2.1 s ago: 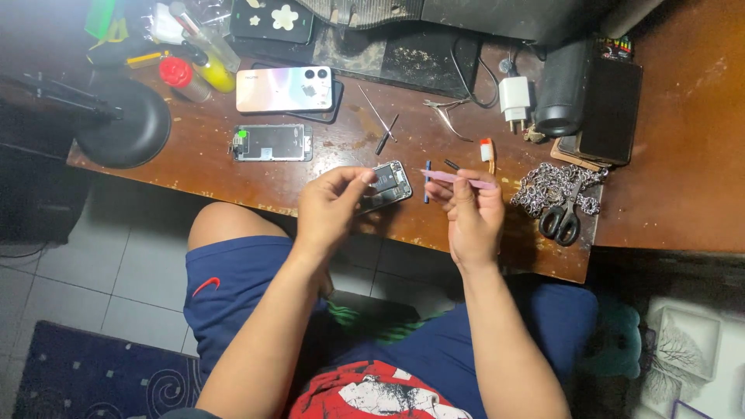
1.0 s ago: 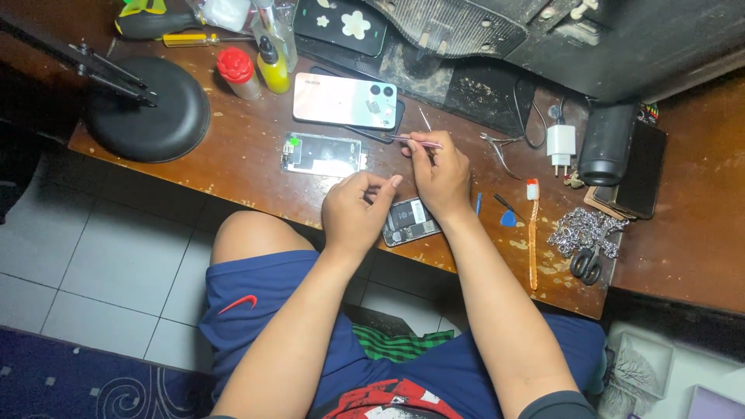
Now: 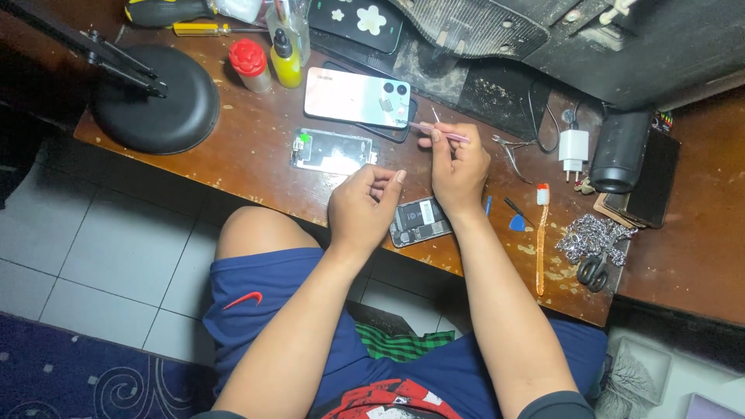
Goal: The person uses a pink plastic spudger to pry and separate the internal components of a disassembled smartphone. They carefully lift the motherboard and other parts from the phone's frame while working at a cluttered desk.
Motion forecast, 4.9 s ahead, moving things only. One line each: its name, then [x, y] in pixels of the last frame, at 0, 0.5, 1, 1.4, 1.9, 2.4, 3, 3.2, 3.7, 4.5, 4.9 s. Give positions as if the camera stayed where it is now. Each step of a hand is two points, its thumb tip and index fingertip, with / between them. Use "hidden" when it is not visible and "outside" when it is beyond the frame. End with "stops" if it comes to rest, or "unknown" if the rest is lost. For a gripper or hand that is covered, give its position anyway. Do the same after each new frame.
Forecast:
opened smartphone body with exposed battery: [421, 220] [421, 220] [421, 220] [421, 220] [421, 220] [442, 212] [445, 211] [445, 211] [445, 211] [434, 205] [423, 197]
pink tweezers-style spudger: [441, 133] [443, 131] [440, 128] [440, 130] [497, 126] [542, 218] [539, 209] [534, 215] [536, 213] [510, 200] [514, 194]
left hand: [400, 175]/[396, 180] [399, 175]/[395, 180] [400, 176]/[395, 181] [400, 176]/[396, 180] [404, 180]/[398, 184] [446, 212]/[430, 199] [456, 219]/[438, 204] [456, 219]/[439, 206] [456, 220]/[439, 204] [444, 240]/[429, 198] [428, 208]/[423, 189]
right hand: [437, 129]/[435, 129] [439, 128]/[438, 125] [437, 124]/[435, 124] [437, 126]/[435, 127] [498, 127]/[500, 121] [557, 220]/[543, 207] [558, 215]/[546, 203] [538, 214]/[538, 208] [543, 213]/[539, 203] [500, 216]/[507, 211] [527, 213]/[522, 207]

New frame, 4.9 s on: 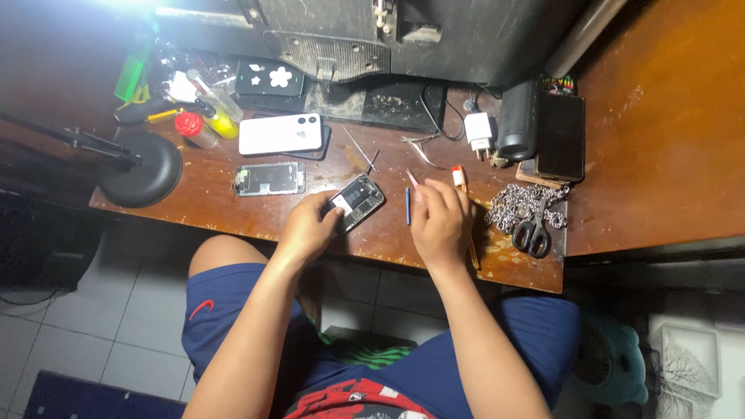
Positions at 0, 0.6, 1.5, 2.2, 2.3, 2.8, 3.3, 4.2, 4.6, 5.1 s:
opened smartphone body with exposed battery: [352, 205] [346, 196] [354, 215] [354, 209] [354, 208] [357, 212] [360, 214] [364, 215] [370, 215] [373, 217]
small black screwdriver: [431, 193] [431, 193] hidden [391, 169] [387, 170] [389, 174] [388, 173] [388, 178] stops
left hand: [341, 209]/[339, 195] [348, 203]/[348, 186] [354, 213]/[354, 190] [362, 214]/[362, 165] [360, 215]/[361, 169] [360, 215]/[359, 169] [359, 213]/[357, 168] [368, 215]/[369, 176] stops
right hand: [420, 193]/[417, 190] [438, 197]/[440, 191] [425, 196]/[423, 192] [379, 174]/[399, 154] [376, 174]/[393, 155] [377, 177]/[394, 159] [376, 178]/[393, 160] [382, 175]/[383, 165] stops

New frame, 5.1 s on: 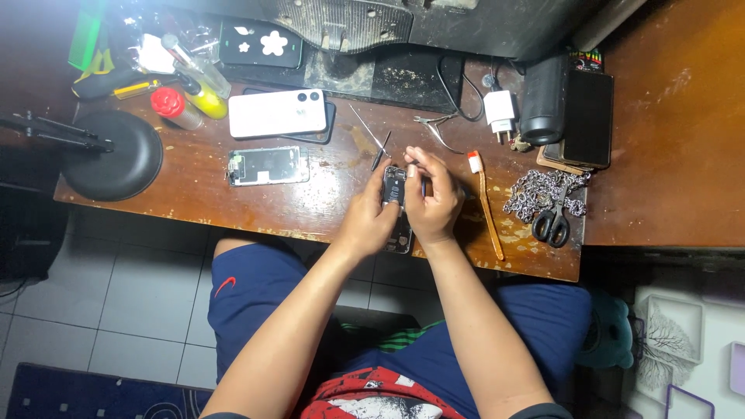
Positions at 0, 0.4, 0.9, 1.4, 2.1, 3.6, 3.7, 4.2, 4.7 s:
opened smartphone body with exposed battery: [398, 209] [398, 210] [397, 209] [397, 210] [398, 209] [397, 206] [398, 206] [397, 201] [392, 196]
left hand: [393, 202]/[390, 159] [392, 202]/[390, 157] [394, 202]/[390, 157] [392, 202]/[390, 158] [393, 202]/[389, 157] [389, 179]/[391, 164] [388, 177]/[392, 168] [385, 175]/[390, 173] [375, 175]/[380, 172]
right hand: [414, 163]/[415, 150] [408, 165]/[417, 147] [409, 163]/[420, 146] [411, 163]/[419, 145] [413, 163]/[420, 144] [426, 160]/[441, 141] [425, 160]/[440, 141] [420, 162]/[432, 143] [437, 174]/[419, 175]

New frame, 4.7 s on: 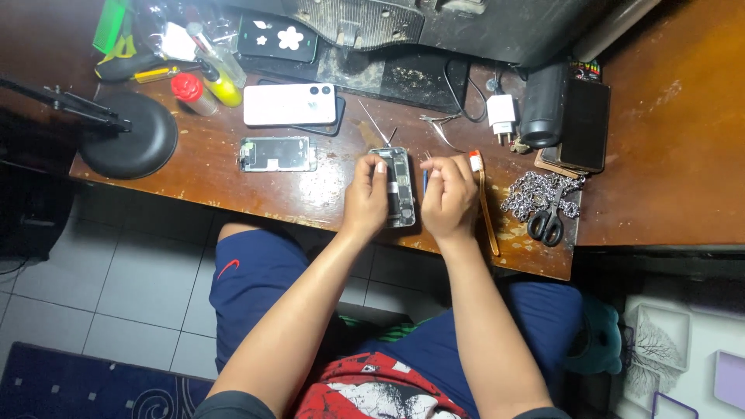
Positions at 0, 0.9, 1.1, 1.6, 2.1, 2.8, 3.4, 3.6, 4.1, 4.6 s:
opened smartphone body with exposed battery: [395, 187] [422, 173] [422, 173] [423, 172] [419, 180] [413, 208] stops
left hand: [380, 166]/[385, 165] [320, 122]/[315, 126] [318, 120]/[314, 125] [315, 123]/[315, 124] [408, 181]/[408, 162] [411, 200]/[402, 160] [418, 202]/[417, 165] stops
right hand: [438, 168]/[422, 167] [448, 189]/[440, 207] [448, 189]/[441, 205] [450, 188]/[441, 203] [450, 192]/[436, 210] [444, 160]/[457, 148] [431, 166]/[448, 161] [431, 167]/[448, 162] [428, 164]/[437, 158] [427, 161]/[433, 152]

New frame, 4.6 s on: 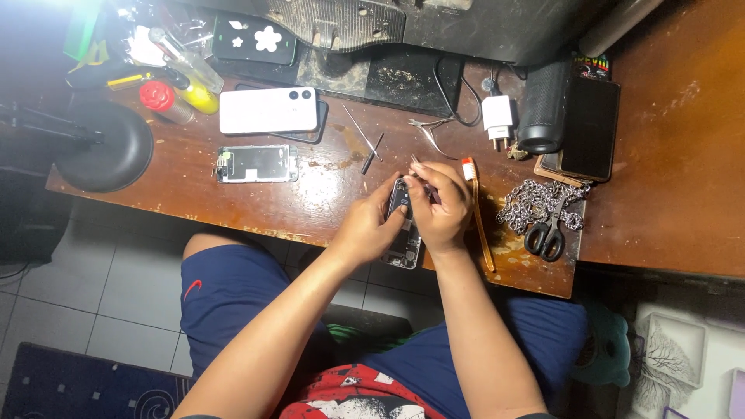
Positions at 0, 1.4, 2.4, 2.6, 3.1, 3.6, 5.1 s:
opened smartphone body with exposed battery: [403, 223] [406, 221] [406, 221] [406, 221] [397, 220] [336, 225] [346, 214]
left hand: [403, 213]/[400, 177] [407, 212]/[402, 175] [405, 214]/[400, 175] [405, 213]/[399, 175] [390, 205]/[391, 183] [348, 253]/[321, 202] [358, 232]/[336, 196]
right hand: [410, 174]/[416, 164] [421, 172]/[421, 156] [417, 173]/[429, 152] [422, 175]/[439, 154] [455, 188]/[452, 178] [374, 153]/[369, 142] [362, 135]/[366, 139]

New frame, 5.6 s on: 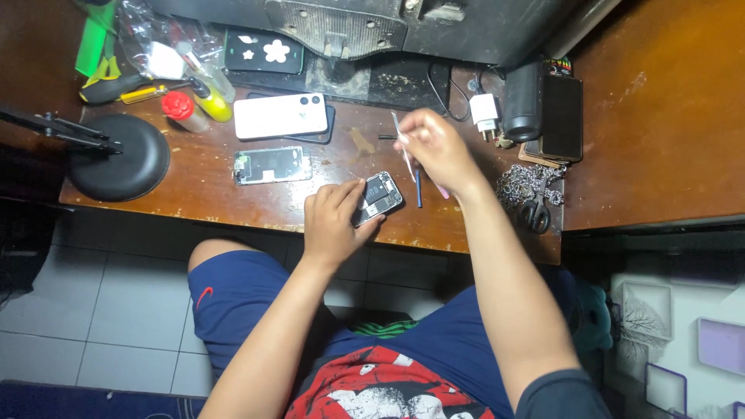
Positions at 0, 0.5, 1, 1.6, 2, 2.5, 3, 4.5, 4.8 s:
thin metal pry tool: [404, 147] [440, 185] [433, 194] [428, 188] [441, 176] stops
left hand: [380, 217]/[364, 183] [390, 213]/[377, 179] stops
right hand: [404, 136]/[401, 123] [428, 179]/[423, 174] [420, 185]/[414, 185] [417, 182]/[412, 180] [428, 176]/[421, 174] stops

